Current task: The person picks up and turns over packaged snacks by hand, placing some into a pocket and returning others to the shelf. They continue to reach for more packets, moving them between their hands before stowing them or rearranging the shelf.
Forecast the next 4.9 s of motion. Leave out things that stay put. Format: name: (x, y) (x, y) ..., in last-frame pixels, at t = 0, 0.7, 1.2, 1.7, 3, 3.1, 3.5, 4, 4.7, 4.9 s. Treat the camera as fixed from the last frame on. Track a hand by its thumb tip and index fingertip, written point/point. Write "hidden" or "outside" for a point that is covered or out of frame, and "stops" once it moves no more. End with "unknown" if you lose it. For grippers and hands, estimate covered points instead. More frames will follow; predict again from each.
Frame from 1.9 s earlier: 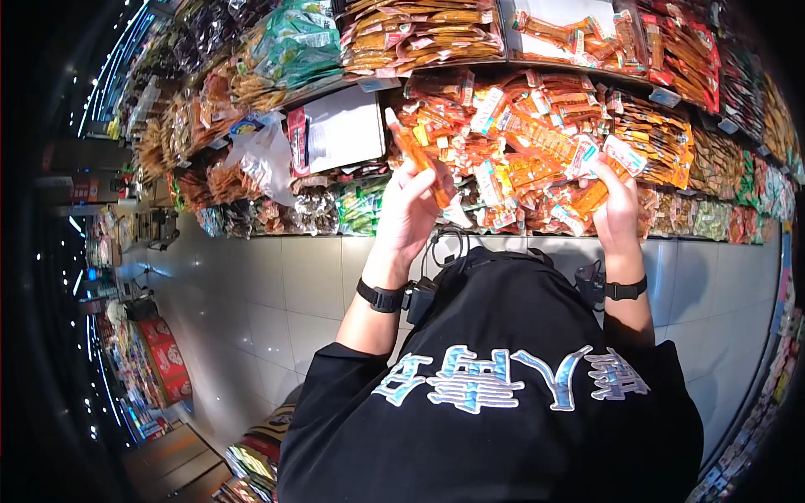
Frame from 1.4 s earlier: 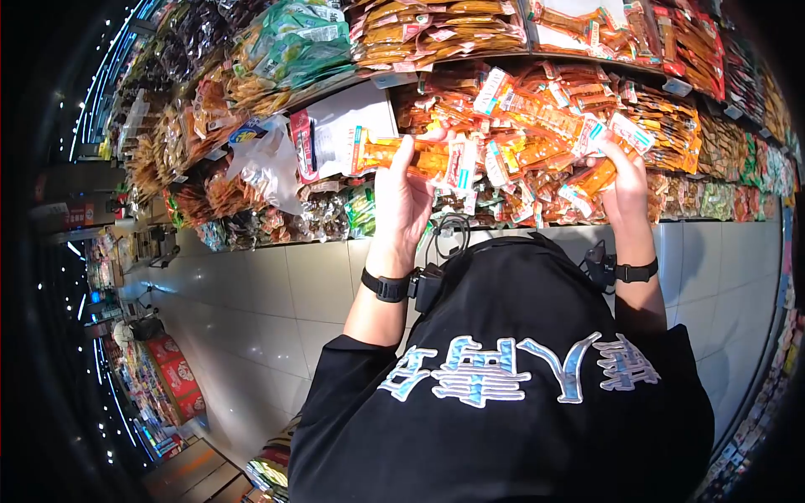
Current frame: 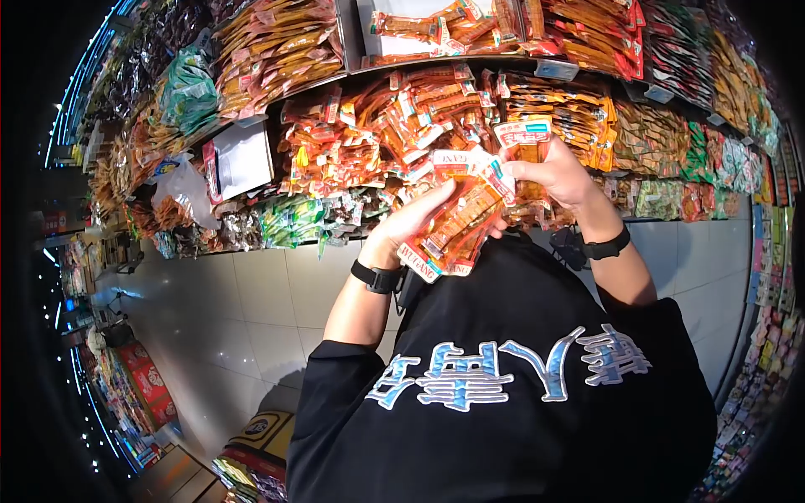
orange snack packet: (453, 189) (433, 175) (494, 214) (461, 186) hidden hidden hidden hidden hidden hidden
orange snack packet: (459, 220) (454, 220) (498, 226) (465, 193) hidden hidden hidden hidden hidden hidden
orange snack packet: (528, 163) (537, 176) (507, 204) (466, 176) hidden hidden hidden hidden hidden hidden
left hand: (455, 181)/(496, 201) (467, 218)/(472, 187) (516, 214)/(517, 185) (450, 168)/(459, 165) (346, 174)/(358, 176) (346, 174)/(359, 174) (343, 162)/(355, 166) (366, 157)/(376, 160) (371, 139)/(384, 137) (366, 117)/(379, 113)
right hand: (505, 168)/(501, 151) (548, 138)/(507, 163) (512, 160)/(498, 126) (458, 180)/(442, 166) (433, 74)/(441, 90) (433, 78)/(440, 95) (439, 92)/(434, 102) (444, 112)/(436, 117) (422, 82)/(415, 86) (421, 87)/(414, 91)

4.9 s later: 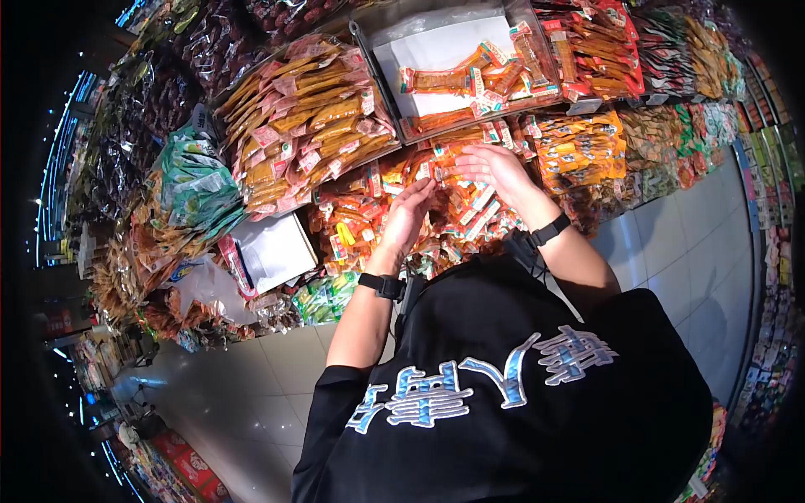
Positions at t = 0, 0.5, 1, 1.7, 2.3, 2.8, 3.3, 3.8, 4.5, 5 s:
reddish-orange snack packet: (458, 167) (466, 171) (527, 203) (548, 186) (525, 145) (529, 148) hidden hidden hidden hidden
bunch of brown snack packets: (439, 82) (439, 82) (439, 82) (439, 82) (439, 82) (439, 82) (439, 82) (434, 92) (435, 107) (437, 87)
left hand: (426, 188)/(431, 179) (428, 192)/(433, 182) (445, 223)/(454, 216) (427, 236)/(438, 231) (425, 245)/(436, 240) (428, 246)/(439, 239) (421, 250)/(430, 242) (404, 263)/(412, 253) (397, 277)/(408, 267) (405, 274)/(414, 265)
right hand: (475, 148)/(465, 152) (495, 171)/(500, 177) (545, 209)/(541, 222) (567, 192)/(554, 198) (536, 150)/(526, 171) (545, 170)/(542, 185) (512, 117)/(514, 112) (458, 110)/(442, 70) (458, 107)/(448, 85) (457, 85)/(445, 65)

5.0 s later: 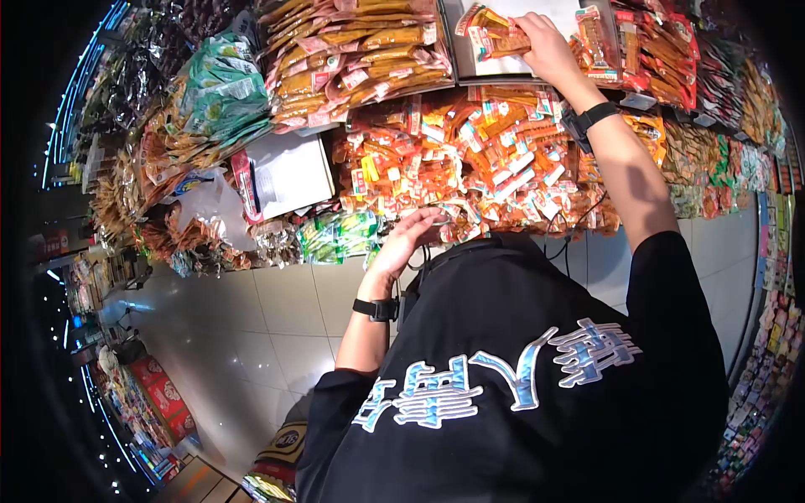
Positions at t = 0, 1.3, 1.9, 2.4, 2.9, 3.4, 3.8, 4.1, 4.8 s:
bunch of brown snack packets: (501, 40) (589, 331) (584, 371) (539, 440) (548, 474) (578, 457) (632, 429) (678, 410) (698, 408)
golden snack packet with teal label: (493, 23) (610, 315) (602, 353) (573, 414) (570, 450) (631, 424) (669, 407) (704, 390) (726, 376)
golden snack packet with teal label: hidden hidden hidden hidden (557, 467) (587, 451) (639, 422) (685, 404) (707, 398)
left hand: (429, 218)/(439, 212) (600, 312)/(604, 291) (586, 353)/(584, 317) (547, 447)/(550, 420) (551, 481)/(558, 459) (584, 464)/(588, 446) (638, 433)/(639, 417) (683, 415)/(684, 398) (704, 408)/(706, 392)
right hand: (522, 43)/(514, 20) (616, 312)/(610, 307) (606, 353)/(599, 352) (576, 409)/(575, 405) (564, 456)/(569, 450) (630, 425)/(620, 428) (674, 403)/(665, 409) (705, 391)/(698, 390) (721, 385)/(720, 373)

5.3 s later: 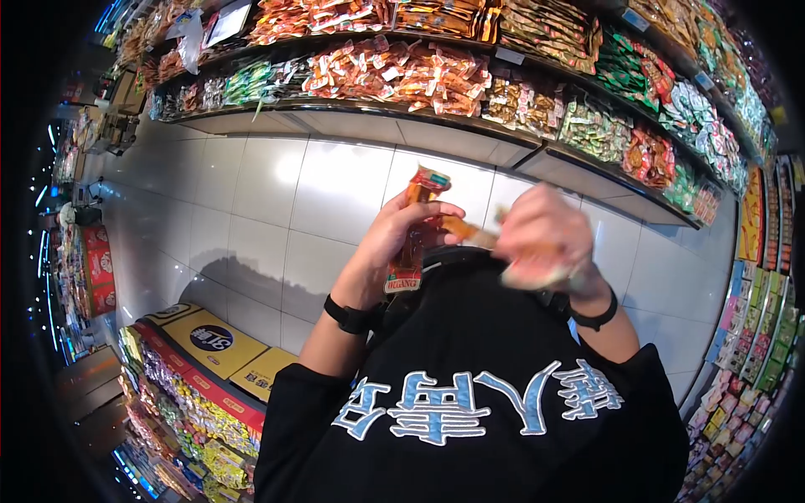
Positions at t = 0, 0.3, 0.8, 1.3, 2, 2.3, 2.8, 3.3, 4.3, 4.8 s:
bunch of brown snack packets: (415, 229) (393, 212) (386, 214) (369, 219) (379, 213) (384, 198) (405, 195) (387, 200) (400, 205) (416, 193)
golden snack packet with teal label: (535, 258) (474, 301) (471, 317) (480, 323) (467, 226) (489, 210) (496, 208) (481, 199) (493, 191) (491, 187)
golden snack packet with teal label: (472, 234) (442, 240) (445, 250) (435, 265) (421, 259) (427, 237) (441, 221) (447, 237) (471, 212) (473, 199)
left hand: (434, 204)/(444, 190) (417, 207)/(416, 170) (416, 199)/(410, 164) (397, 200)/(386, 164) (410, 216)/(405, 151) (422, 195)/(415, 162) (434, 186)/(430, 187) (427, 204)/(413, 182) (364, 160)/(419, 166) (414, 183)/(407, 166)
right hand: (510, 262)/(503, 243) (478, 287)/(469, 280) (480, 293)/(469, 292) (476, 310)/(465, 301) (430, 273)/(419, 237) (441, 246)/(434, 216) (452, 234)/(443, 206) (457, 216)/(453, 184) (473, 195)/(460, 182) (475, 192)/(468, 164)

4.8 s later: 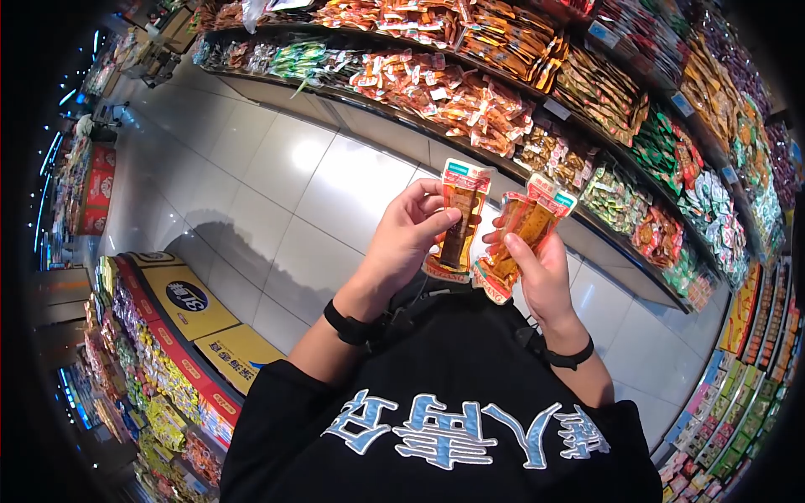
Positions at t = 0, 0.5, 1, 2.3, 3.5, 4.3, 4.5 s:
bunch of brown snack packets: (458, 221) (434, 203) (359, 140) outside outside stops
golden snack packet with teal label: (526, 234) (512, 216) (386, 128) outside hidden hidden hidden
golden snack packet with teal label: (506, 241) (494, 219) (374, 133) outside hidden hidden hidden
left hand: (457, 210)/(454, 192) (434, 204)/(431, 174) (357, 137)/(362, 120) (317, 16)/(327, 16) outside outside outside
right hand: (510, 235)/(509, 207) (494, 221)/(496, 194) (375, 136)/(378, 108) outside outside outside outside

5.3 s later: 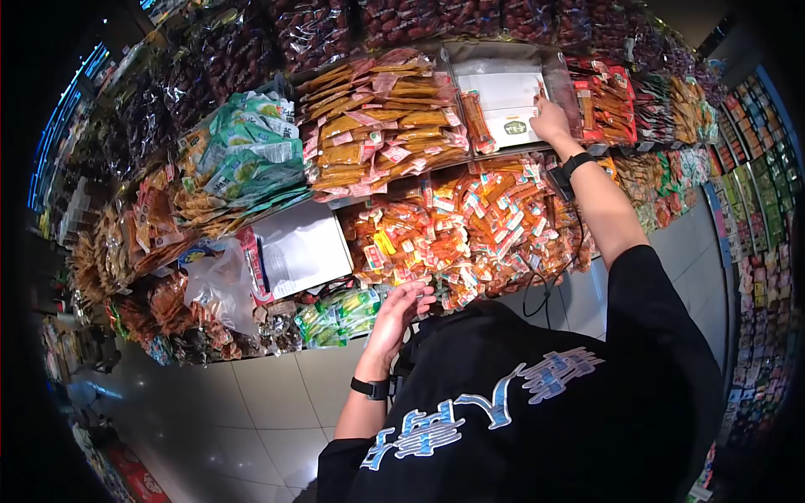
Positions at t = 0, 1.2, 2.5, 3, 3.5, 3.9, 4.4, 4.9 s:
bunch of red Wugang snack packets: (543, 111) (445, 253) (562, 278) (572, 279) (575, 272) (583, 274) (581, 280) (560, 266)
orange Wugang snack packet: hidden (454, 218) (601, 205) (606, 214) (601, 238) (603, 265) (621, 235) (584, 280)
left hand: (412, 291)/(422, 285) (455, 260)/(451, 234) (562, 267)/(561, 261) (569, 265)/(566, 260) (576, 260)/(563, 247) (597, 267)/(577, 248) (589, 265)/(577, 256) (568, 255)/(569, 252)
right hand: (533, 116)/(537, 109) (461, 289)/(453, 240) (618, 177)/(606, 177) (624, 184)/(611, 182) (617, 227)/(613, 215) (616, 282)/(600, 271) (612, 258)/(606, 255) (580, 293)/(577, 267)

